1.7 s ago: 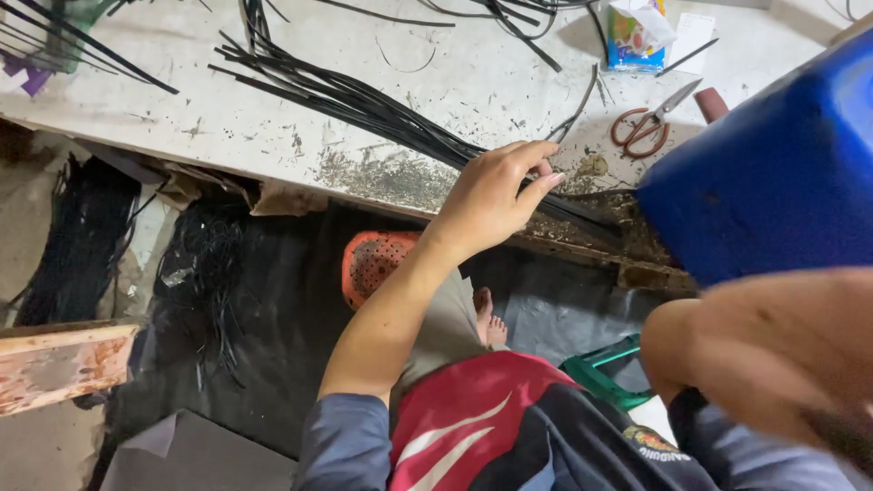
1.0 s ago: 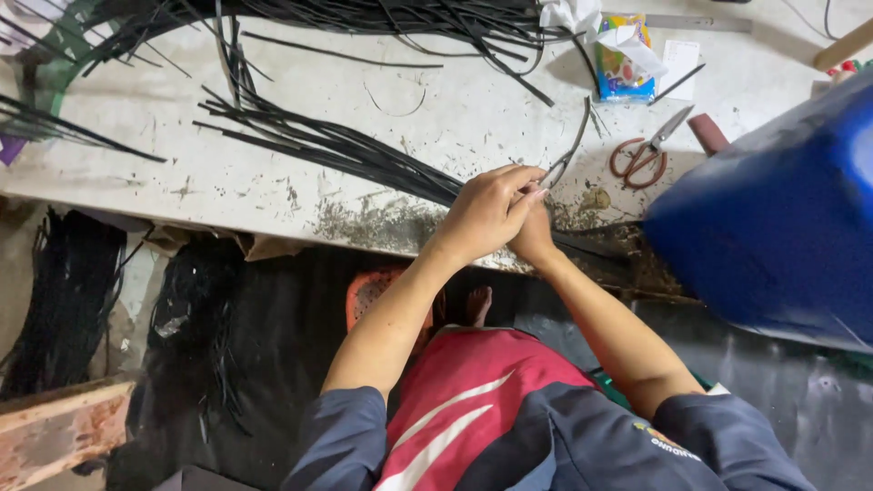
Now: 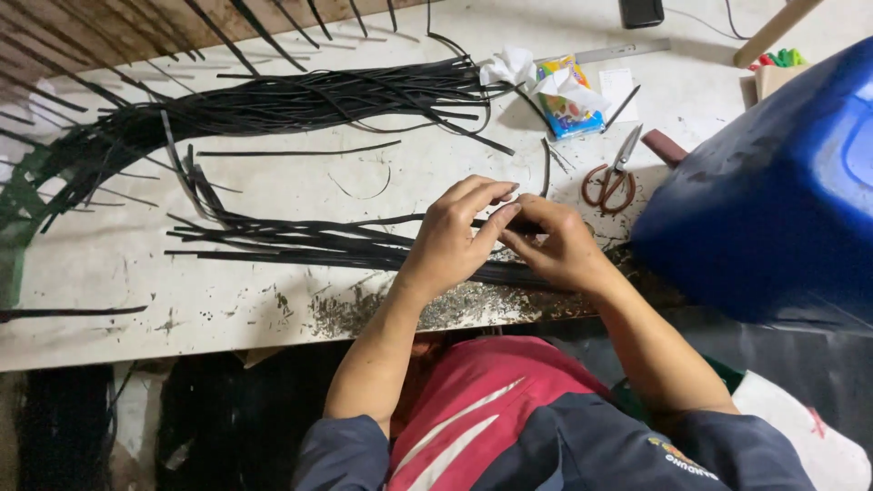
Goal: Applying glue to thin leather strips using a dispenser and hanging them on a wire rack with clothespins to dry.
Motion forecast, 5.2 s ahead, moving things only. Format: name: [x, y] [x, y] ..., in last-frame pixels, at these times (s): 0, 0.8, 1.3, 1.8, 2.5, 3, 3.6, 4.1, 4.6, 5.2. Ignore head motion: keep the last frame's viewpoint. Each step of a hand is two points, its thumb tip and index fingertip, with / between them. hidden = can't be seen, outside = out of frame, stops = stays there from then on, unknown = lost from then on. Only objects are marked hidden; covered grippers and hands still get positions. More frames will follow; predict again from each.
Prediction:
thin black leather strip: [406, 218] [610, 192] [774, 185] outside outside outside outside outside outside outside
left hand: [515, 209]/[519, 189] [589, 192]/[601, 182] [759, 175]/[762, 183] outside outside outside outside outside outside outside
right hand: [499, 237]/[500, 227] [633, 215]/[650, 208] [794, 197]/[792, 200] outside outside outside outside outside outside outside

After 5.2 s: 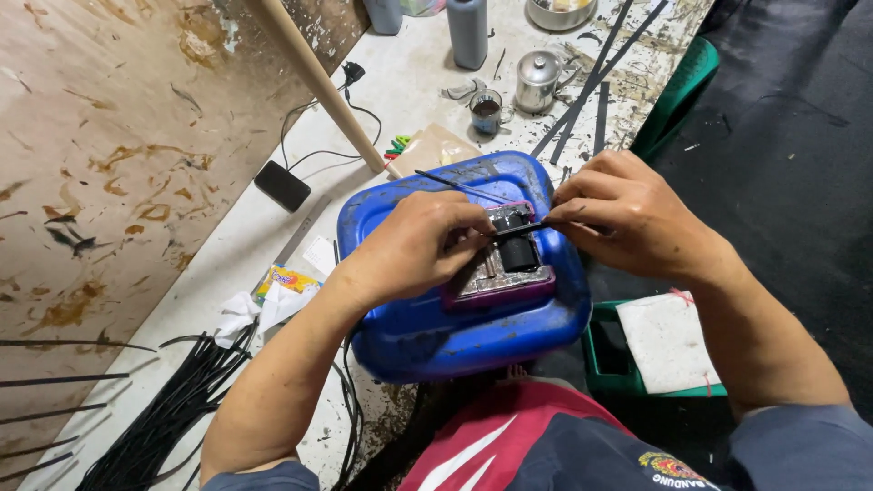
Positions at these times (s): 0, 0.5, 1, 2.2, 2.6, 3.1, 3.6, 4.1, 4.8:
right hand: [549, 221]/[552, 224] [541, 224]/[540, 230] [519, 228]/[518, 233] [558, 223]/[558, 225] [519, 232]/[524, 234] [528, 230]/[528, 229] [564, 228]/[567, 230] [519, 228]/[525, 229] [521, 229]/[529, 231]

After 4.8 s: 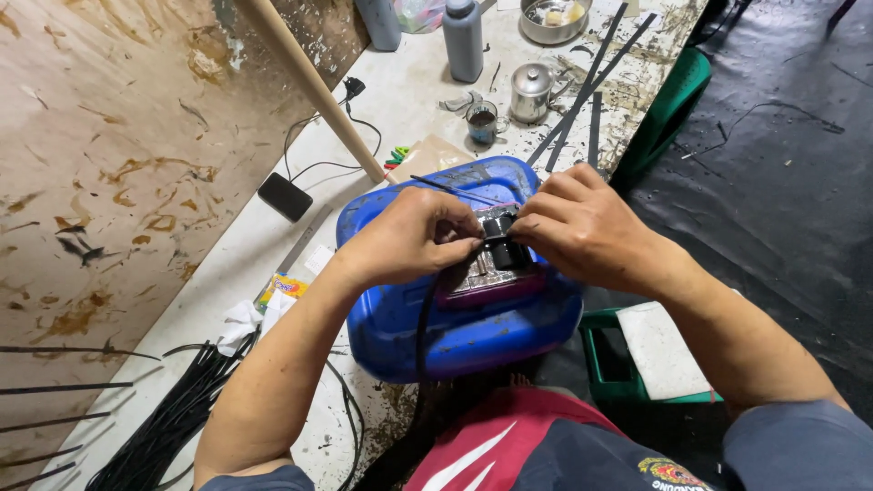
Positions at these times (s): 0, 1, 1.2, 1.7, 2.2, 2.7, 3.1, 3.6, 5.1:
thin black leather strip: [496, 240] [509, 236] [489, 241] [508, 236] [500, 237] [486, 240] [505, 236] [514, 234] [503, 238]
right hand: [511, 230]/[519, 232] [546, 226]/[547, 227] [506, 232]/[511, 234] [546, 228]/[552, 228] [526, 229]/[536, 229] [496, 233]/[511, 233] [535, 226]/[544, 228] [548, 226]/[558, 226] [526, 230]/[533, 226]

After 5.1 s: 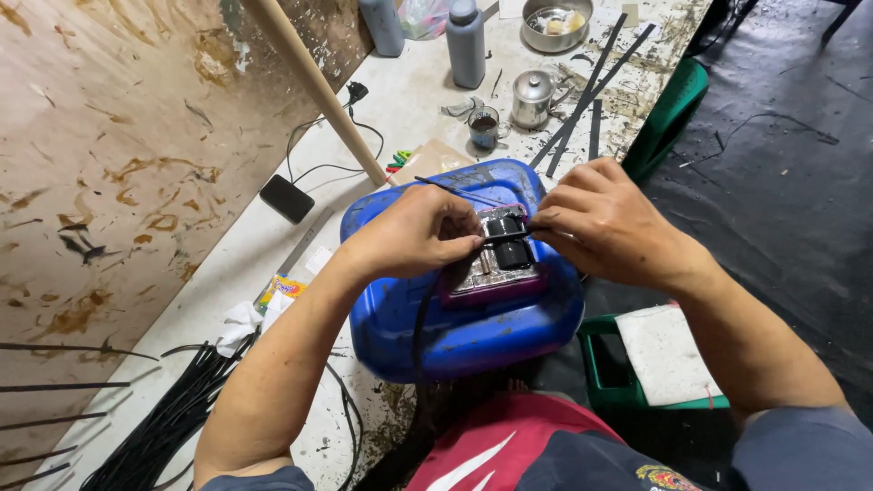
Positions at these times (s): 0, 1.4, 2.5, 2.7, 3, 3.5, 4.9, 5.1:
thin black leather strip: [506, 237] [500, 239] [521, 230] [505, 234] [511, 232] [496, 235] [535, 228] [542, 227]
left hand: [474, 243]/[478, 244] [474, 243]/[477, 244] [475, 241]/[478, 240] [476, 241]/[478, 241] [474, 241]/[479, 239] [477, 241]/[479, 240] [479, 239]/[503, 237] [478, 242]/[511, 236]
right hand: [529, 230]/[536, 226] [516, 230]/[533, 229] [556, 225]/[566, 220] [521, 230]/[536, 225] [533, 222]/[548, 221] [503, 226]/[522, 225] [548, 218]/[566, 216] [555, 218]/[571, 215]

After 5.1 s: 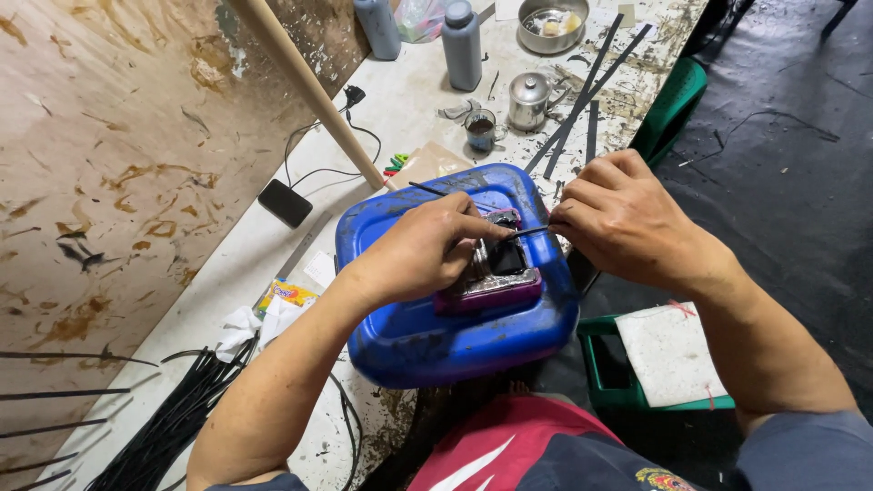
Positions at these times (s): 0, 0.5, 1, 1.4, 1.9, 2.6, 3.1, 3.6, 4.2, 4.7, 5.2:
thin black leather strip: [535, 230] [563, 231] [610, 307] [629, 447] outside outside outside outside outside outside outside
left hand: [471, 247]/[503, 240] [502, 255]/[514, 223] [599, 319]/[594, 321] [611, 445]/[615, 454] outside outside unknown
right hand: [547, 221]/[563, 218] [584, 225]/[596, 222] [628, 314]/[637, 316] [646, 472]/[653, 464] outside outside outside outside outside outside outside

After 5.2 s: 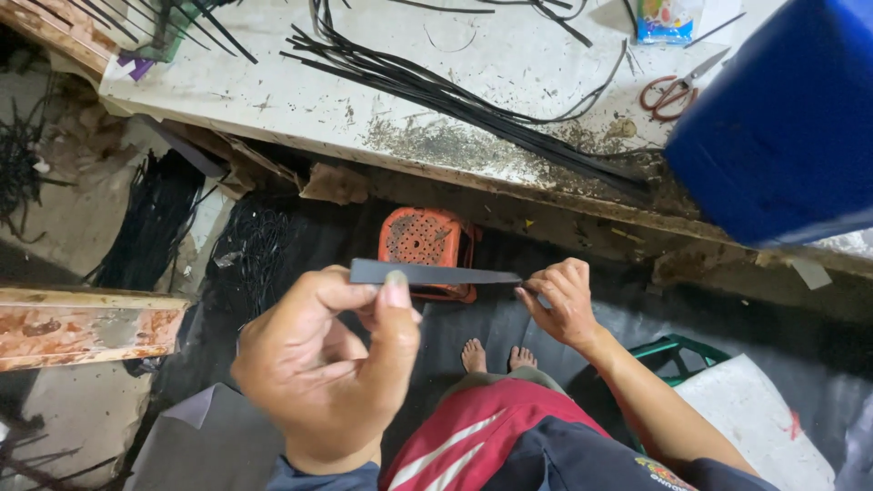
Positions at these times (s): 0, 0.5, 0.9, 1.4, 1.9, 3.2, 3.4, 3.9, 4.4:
thin black leather strip: [498, 277] [520, 167] [465, 120] outside outside hidden hidden hidden hidden
left hand: [391, 278]/[375, 307] [299, 268]/[292, 288] [273, 242]/[268, 267] [272, 169]/[272, 195] [244, 95]/[251, 125] outside unknown
right hand: [519, 285]/[530, 288] [527, 194]/[546, 202] [473, 146]/[490, 153] [341, 11]/[389, 29] outside outside unknown

